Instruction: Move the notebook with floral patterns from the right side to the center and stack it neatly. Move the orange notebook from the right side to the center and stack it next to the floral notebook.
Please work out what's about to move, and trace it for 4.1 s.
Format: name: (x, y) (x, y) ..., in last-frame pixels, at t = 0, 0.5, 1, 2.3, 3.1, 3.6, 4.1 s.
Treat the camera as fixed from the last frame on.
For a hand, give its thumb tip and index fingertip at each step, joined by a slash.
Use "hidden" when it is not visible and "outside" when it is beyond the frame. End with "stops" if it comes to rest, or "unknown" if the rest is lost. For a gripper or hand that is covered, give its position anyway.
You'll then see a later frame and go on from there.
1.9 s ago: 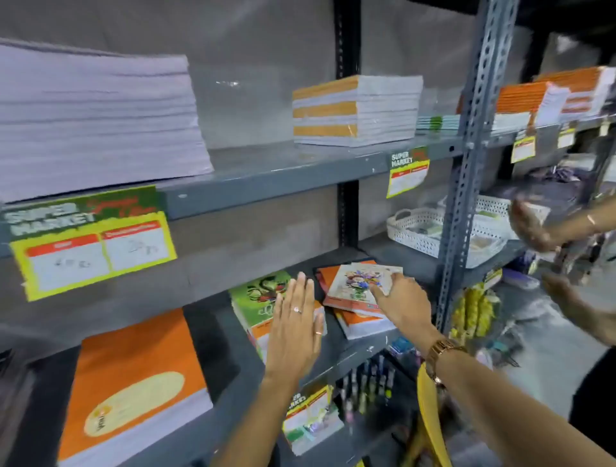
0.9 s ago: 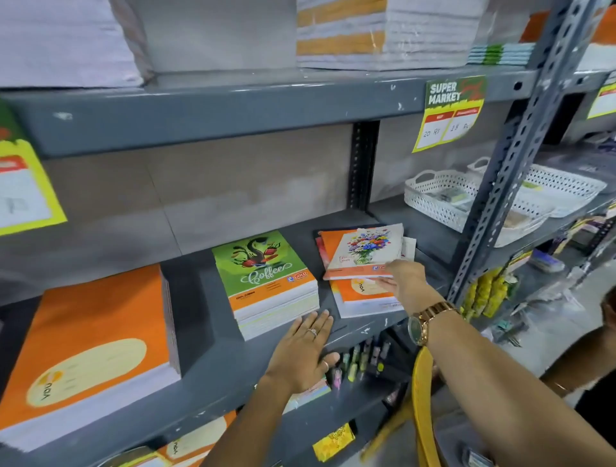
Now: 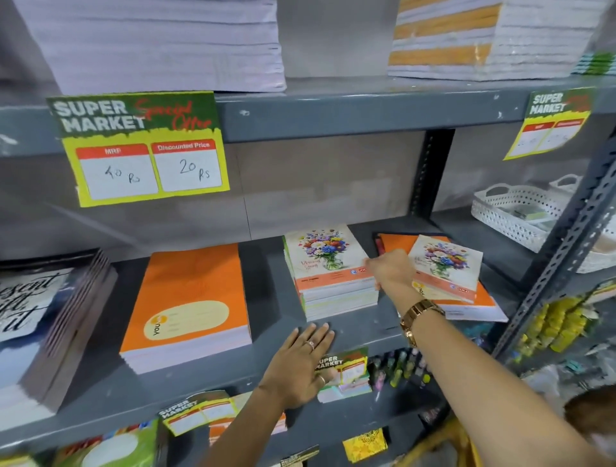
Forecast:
floral cover notebook: (445, 266) (444, 261) (444, 261) (331, 251) stops
orange notebook: (424, 282) (424, 282) (424, 282) (424, 282) (442, 263) (443, 264) (457, 246)
left hand: (334, 366)/(335, 325) (388, 351)/(385, 310) (410, 346)/(407, 305) (335, 363)/(332, 322) (419, 315)/(408, 289) (419, 299)/(403, 283) (417, 277)/(403, 268)
right hand: (367, 255)/(375, 264) (446, 273)/(462, 281) (446, 279)/(465, 285) (375, 249)/(384, 248) (466, 295)/(486, 306) (474, 292)/(482, 295) (494, 260)/(490, 255)

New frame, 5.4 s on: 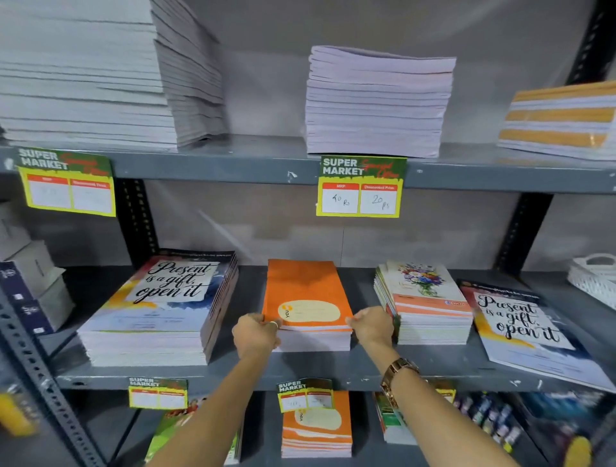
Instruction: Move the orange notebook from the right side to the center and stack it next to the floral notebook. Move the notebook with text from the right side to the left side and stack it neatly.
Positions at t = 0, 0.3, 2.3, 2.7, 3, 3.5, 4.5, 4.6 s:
"Present is a gift" notebook: (525, 327) (525, 327) (558, 314) (500, 281) (399, 264) (242, 260) (167, 286) (167, 286)
left hand: (276, 323)/(275, 327) (308, 308)/(295, 297) (508, 335)/(509, 327) (447, 306)/(450, 294) (348, 292)/(348, 281) (181, 282)/(185, 280) (132, 311)/(141, 301) (133, 316)/(140, 299)
right hand: (346, 317)/(350, 324) (387, 308)/(378, 307) outside (565, 327)/(572, 323) (453, 301)/(458, 295) (285, 288)/(291, 292) (173, 313)/(187, 285) (170, 320)/(184, 292)

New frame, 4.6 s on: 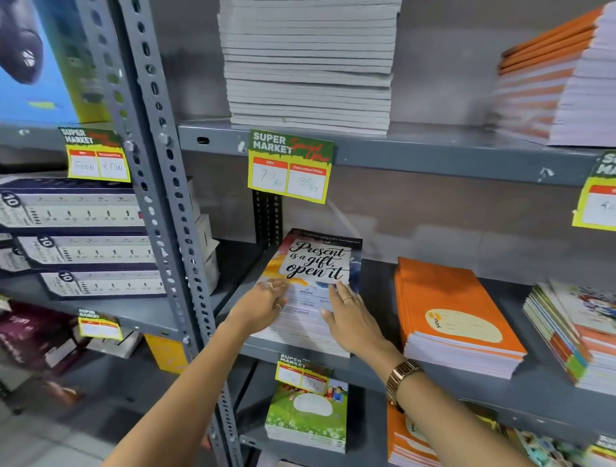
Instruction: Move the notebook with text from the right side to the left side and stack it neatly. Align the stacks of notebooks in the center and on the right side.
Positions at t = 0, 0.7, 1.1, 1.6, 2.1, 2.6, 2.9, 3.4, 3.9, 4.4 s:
left hand: (286, 297)/(287, 281) (291, 309)/(287, 282) (290, 308)/(287, 283) (290, 310)/(286, 285) (333, 329)/(310, 288) (415, 329)/(407, 294) (447, 339)/(440, 306) (442, 337)/(442, 313) stops
right hand: (322, 307)/(331, 281) (324, 316)/(329, 291) (325, 317)/(329, 291) (328, 316)/(328, 291) (392, 331)/(408, 298) (472, 343)/(485, 308) (476, 346)/(481, 315) (477, 347)/(478, 318) stops

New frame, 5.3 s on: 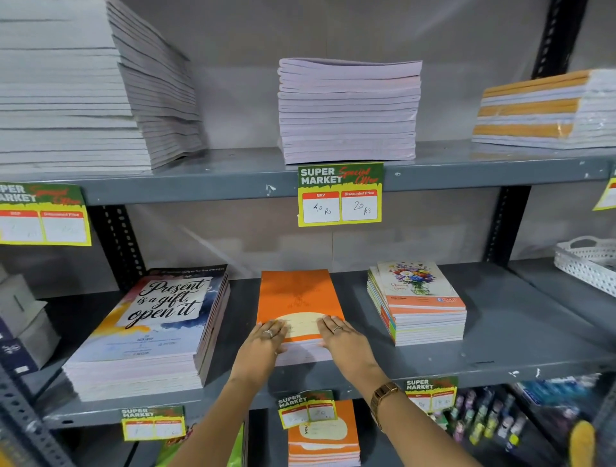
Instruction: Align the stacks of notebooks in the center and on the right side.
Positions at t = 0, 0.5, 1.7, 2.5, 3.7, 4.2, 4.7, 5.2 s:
left hand: (282, 339)/(288, 315) (283, 338)/(287, 315) (271, 326)/(264, 322) (274, 321)/(257, 303) (412, 309)/(402, 286) (404, 315)/(399, 291) (403, 317)/(401, 294) (408, 311)/(383, 294)
right hand: (321, 339)/(317, 312) (324, 338)/(317, 311) (336, 322)/(333, 334) (343, 316)/(351, 308) (438, 307)/(429, 285) (443, 309)/(428, 286) (440, 310)/(429, 290) (453, 304)/(457, 289)

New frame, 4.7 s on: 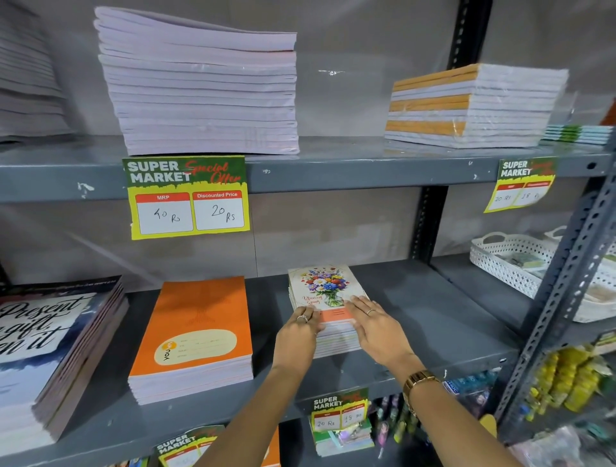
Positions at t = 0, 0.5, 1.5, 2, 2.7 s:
left hand: (316, 327)/(316, 301) (319, 321)/(297, 302) (316, 329)/(309, 312) (324, 332)/(299, 293) (316, 324)/(312, 295)
right hand: (354, 316)/(345, 295) (367, 309)/(373, 292) (361, 310)/(365, 302) (355, 315)/(363, 284) (353, 317)/(351, 292)

